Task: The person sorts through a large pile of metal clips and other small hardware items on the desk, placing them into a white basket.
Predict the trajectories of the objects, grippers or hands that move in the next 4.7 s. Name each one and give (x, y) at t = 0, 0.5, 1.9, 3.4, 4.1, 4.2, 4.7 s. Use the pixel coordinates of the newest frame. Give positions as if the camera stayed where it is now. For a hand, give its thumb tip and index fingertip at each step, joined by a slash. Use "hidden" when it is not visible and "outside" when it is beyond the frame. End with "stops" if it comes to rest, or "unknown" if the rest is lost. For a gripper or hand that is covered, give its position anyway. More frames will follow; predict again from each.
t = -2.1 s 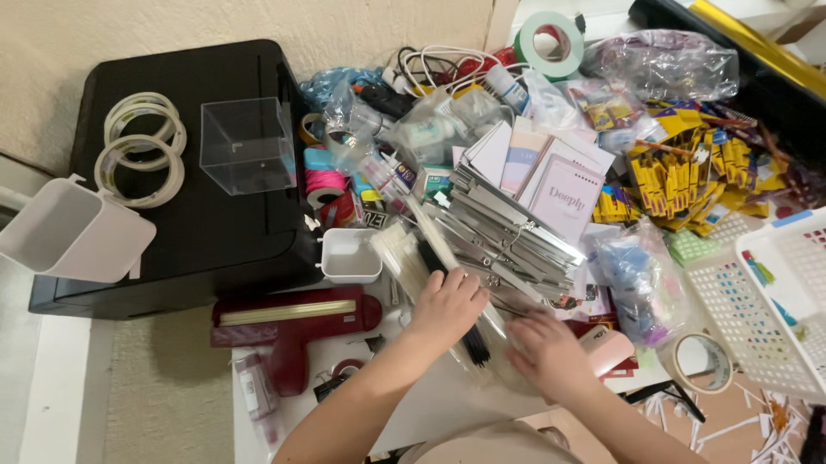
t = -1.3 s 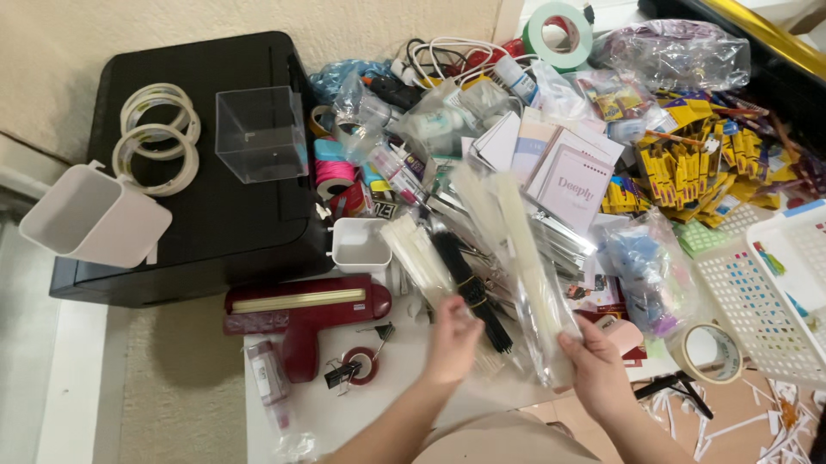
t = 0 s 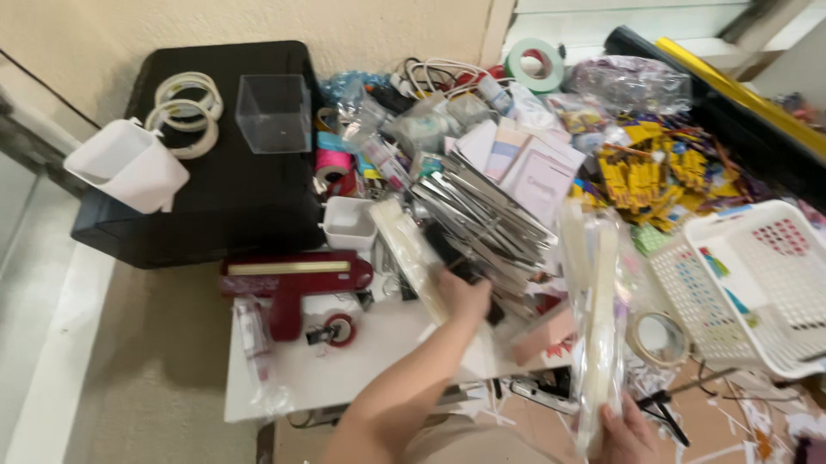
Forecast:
clear bag of white cable ties: (596, 322) (604, 411) (414, 272) stops
bundle of black cable ties: (462, 271) (450, 377) (529, 388) outside (697, 285) (701, 280) hidden
white perforated plastic basket: (751, 290) (751, 290) (751, 290) (766, 276) (747, 288) (747, 286) (741, 283)
left hand: (482, 285)/(451, 269) (467, 370)/(445, 347) (497, 436)/(519, 369) (721, 308)/(730, 275) (688, 288)/(690, 272) (686, 289)/(692, 269) (612, 257)/(607, 238)
right hand: (607, 409)/(592, 384) outside (588, 369)/(574, 347) outside (671, 286)/(670, 288) (679, 285)/(672, 279) (705, 330)/(717, 300)

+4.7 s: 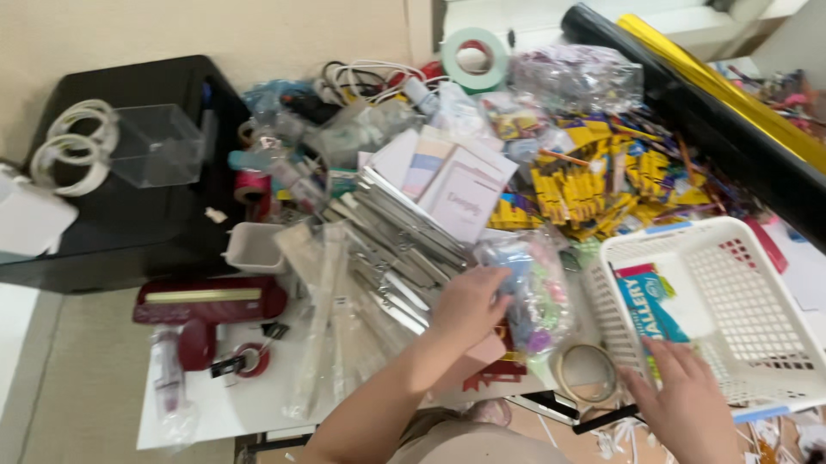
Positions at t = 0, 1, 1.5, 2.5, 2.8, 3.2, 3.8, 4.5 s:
bunch of long silver metal clips: hidden (410, 216) (408, 209) (476, 225) (496, 304) (592, 346) (729, 377) (704, 341)
left hand: (510, 297)/(512, 273) (355, 248)/(352, 251) (309, 167)/(305, 171) (393, 250)/(394, 213) (489, 323)/(500, 314) (565, 356)/(587, 349) (712, 367)/(715, 354) (712, 343)/(712, 330)
right hand: (625, 375)/(645, 340) (431, 245)/(436, 211) (428, 250)/(438, 225) (470, 258)/(468, 255) (491, 329)/(484, 321) (622, 388)/(621, 372) (750, 431)/(745, 409) (701, 399)/(710, 376)

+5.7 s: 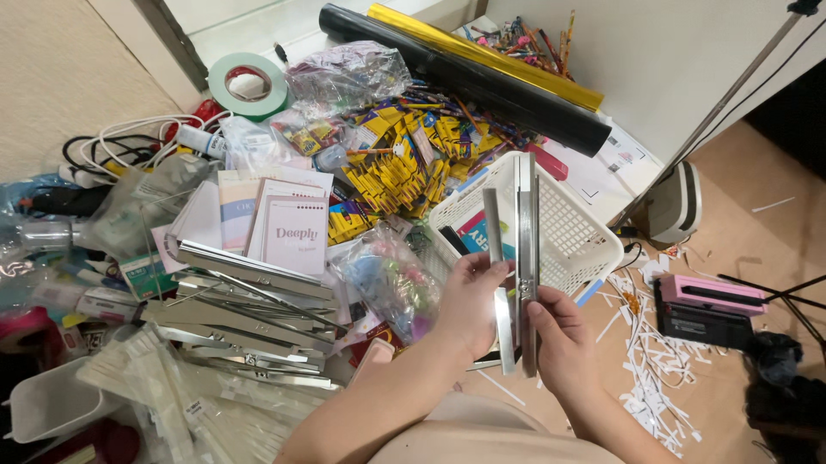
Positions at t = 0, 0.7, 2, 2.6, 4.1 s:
bunch of long silver metal clips: (516, 268) (520, 264) (527, 276) (524, 312) (545, 307)
left hand: (506, 262)/(493, 261) (508, 269)/(493, 264) (523, 277)/(511, 275) (539, 295)/(554, 307) (544, 283)/(532, 275)
right hand: (536, 305)/(532, 294) (543, 301)/(534, 289) (522, 319)/(517, 294) (585, 275)/(579, 257) (570, 267)/(564, 271)

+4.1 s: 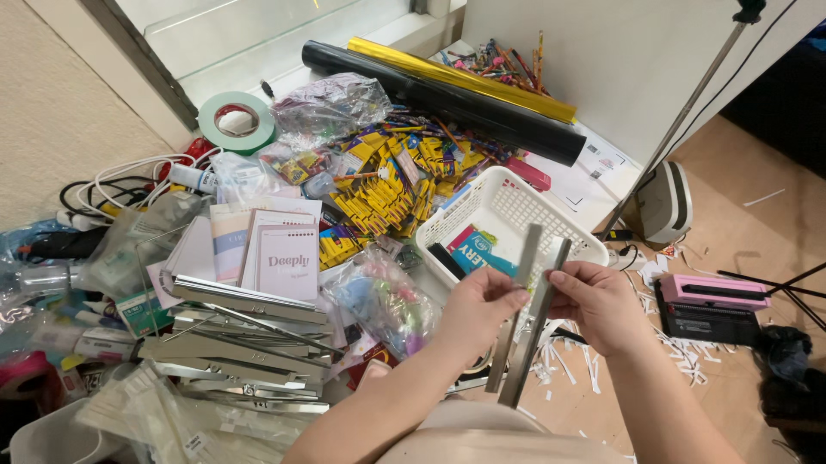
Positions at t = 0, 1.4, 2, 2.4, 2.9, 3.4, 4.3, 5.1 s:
bunch of long silver metal clips: (529, 316) (517, 341) (513, 315) (505, 257) (520, 245) (517, 246) (510, 237) (492, 257)
left hand: (526, 293)/(514, 286) (533, 316)/(536, 318) (520, 292)/(524, 291) (498, 237)/(496, 236) (492, 292)/(483, 278) (493, 299)/(477, 294) stops
right hand: (551, 275)/(546, 279) (539, 289)/(546, 254) (538, 289)/(534, 277) (512, 284)/(511, 264) (525, 252)/(525, 250) (524, 252)/(529, 250) (526, 252)/(529, 249) (512, 264)/(512, 263)

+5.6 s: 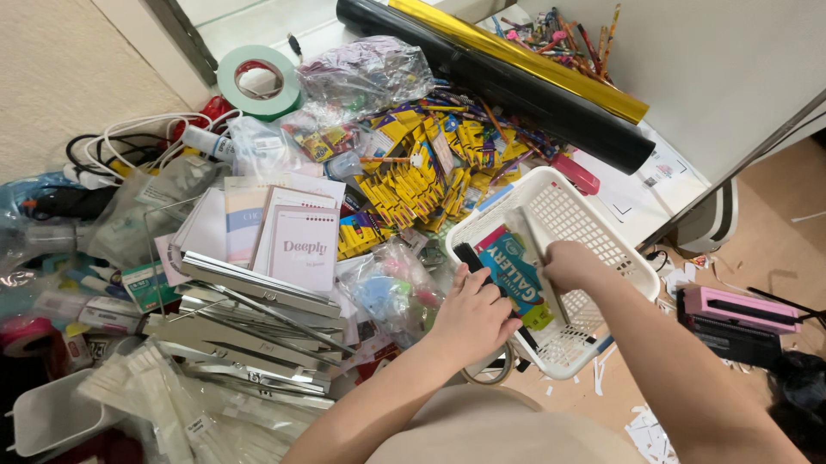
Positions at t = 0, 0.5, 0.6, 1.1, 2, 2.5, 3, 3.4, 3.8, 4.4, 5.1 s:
stack of long silver metal clips: hidden hidden hidden (257, 283) (220, 275) (230, 270) (236, 286) (244, 282) (326, 324) (391, 419) (397, 463)
left hand: (522, 322)/(499, 314) (523, 322)/(499, 316) (523, 323)/(499, 316) (523, 324)/(504, 311) (273, 290)/(288, 284) (283, 278)/(298, 276) (269, 299)/(291, 292) (253, 285)/(270, 281) (315, 330)/(332, 313) (421, 386)/(421, 372) (438, 414)/(442, 418)
right hand: (541, 279)/(545, 273) (537, 275)/(546, 275) (542, 274)/(551, 275) (540, 269)/(549, 271) (525, 316)/(525, 300) (458, 377)/(457, 362) (420, 413)/(421, 401) (385, 421)/(381, 408) (404, 363)/(417, 328) (433, 386)/(462, 323) (444, 409)/(454, 340)

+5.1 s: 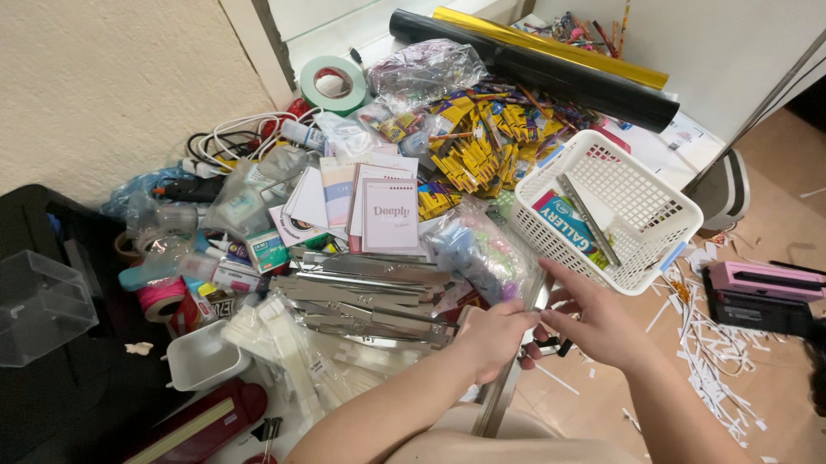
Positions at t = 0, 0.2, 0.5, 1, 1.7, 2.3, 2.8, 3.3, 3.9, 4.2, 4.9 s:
stack of long silver metal clips: (514, 358) (513, 346) (561, 296) (606, 247) (581, 211) (575, 214) (577, 213) (579, 205) (573, 201) (571, 200) (564, 198)
left hand: (541, 316)/(543, 321) (542, 325)/(552, 320) (572, 317)/(549, 273) (608, 278)/(617, 231) (540, 282)/(542, 252) (542, 295)/(544, 269) (538, 303)/(541, 277) (536, 310)/(537, 282) (531, 312)/(530, 284) (526, 310)/(525, 280) (408, 273)/(418, 263)
right hand: (546, 312)/(545, 258) (555, 301)/(552, 273) (577, 308)/(566, 297) (644, 268)/(646, 275) (606, 248)/(617, 255) (614, 255)/(604, 257) (608, 254)/(594, 251) (598, 233)/(603, 251) (579, 215)/(594, 223) (577, 220)/(592, 225) (570, 223)/(569, 218)

